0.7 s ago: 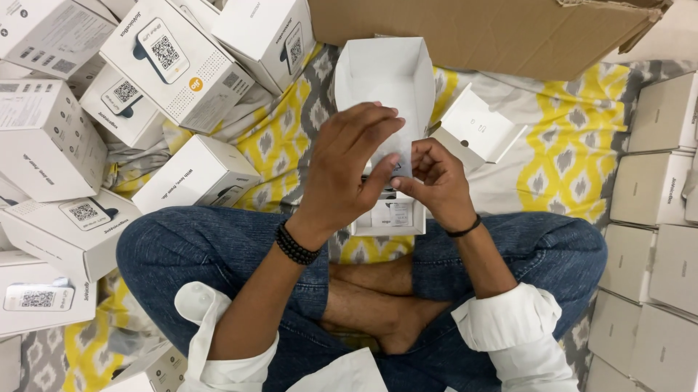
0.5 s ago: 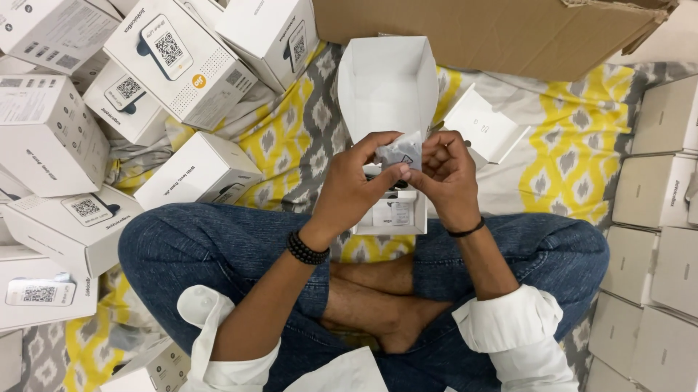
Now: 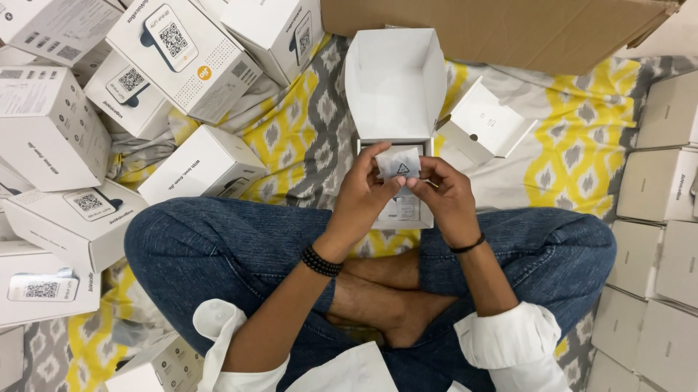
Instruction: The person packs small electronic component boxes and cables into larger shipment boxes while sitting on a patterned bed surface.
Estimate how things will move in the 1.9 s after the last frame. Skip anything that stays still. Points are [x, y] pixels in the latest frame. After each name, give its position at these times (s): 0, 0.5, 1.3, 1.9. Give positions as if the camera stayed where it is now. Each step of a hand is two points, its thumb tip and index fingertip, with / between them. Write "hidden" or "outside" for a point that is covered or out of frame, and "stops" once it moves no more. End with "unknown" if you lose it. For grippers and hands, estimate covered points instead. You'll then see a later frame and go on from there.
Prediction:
small translucent plastic pouch with cable: [399, 166] [404, 182] [402, 179] [395, 167]
left hand: [403, 178]/[392, 147] [407, 190]/[399, 174] [371, 158]/[377, 146] [369, 159]/[375, 144]
right hand: [408, 183]/[408, 164] [399, 206]/[420, 172] [393, 193]/[417, 173] [382, 176]/[408, 165]

